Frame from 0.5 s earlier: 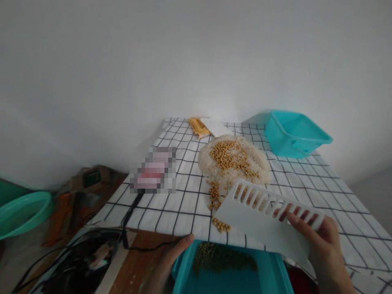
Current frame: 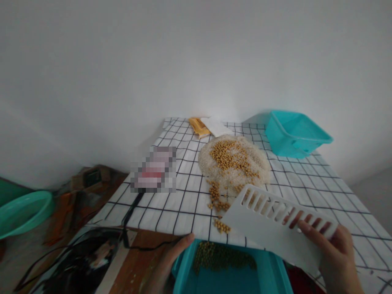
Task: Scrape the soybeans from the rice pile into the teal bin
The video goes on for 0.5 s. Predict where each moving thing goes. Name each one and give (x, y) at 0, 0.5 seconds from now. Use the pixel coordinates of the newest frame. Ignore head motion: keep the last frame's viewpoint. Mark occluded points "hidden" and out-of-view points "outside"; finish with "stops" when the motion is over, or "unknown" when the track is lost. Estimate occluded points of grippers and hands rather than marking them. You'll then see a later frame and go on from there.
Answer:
white slotted plastic scraper: (279, 227) (281, 235)

